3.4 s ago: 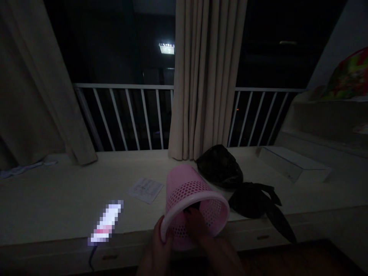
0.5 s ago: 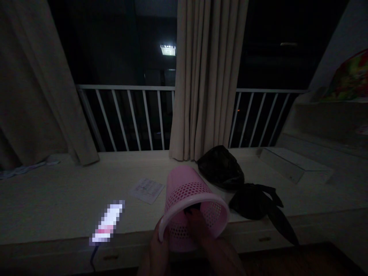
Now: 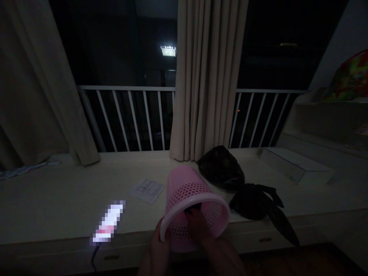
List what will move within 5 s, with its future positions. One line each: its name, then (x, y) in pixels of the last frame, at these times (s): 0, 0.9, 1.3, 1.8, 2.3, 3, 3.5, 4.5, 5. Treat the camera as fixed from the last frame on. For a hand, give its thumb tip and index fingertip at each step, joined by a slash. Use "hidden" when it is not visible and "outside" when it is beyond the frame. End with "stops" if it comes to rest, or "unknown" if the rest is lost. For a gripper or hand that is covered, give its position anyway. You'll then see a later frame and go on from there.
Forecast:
right hand: (191, 221)/(186, 213) (190, 220)/(185, 213) (201, 244)/(195, 238) (190, 219)/(185, 213) (190, 221)/(185, 214) (190, 220)/(185, 213) (189, 220)/(185, 214) (190, 221)/(182, 213) (190, 221)/(182, 212)

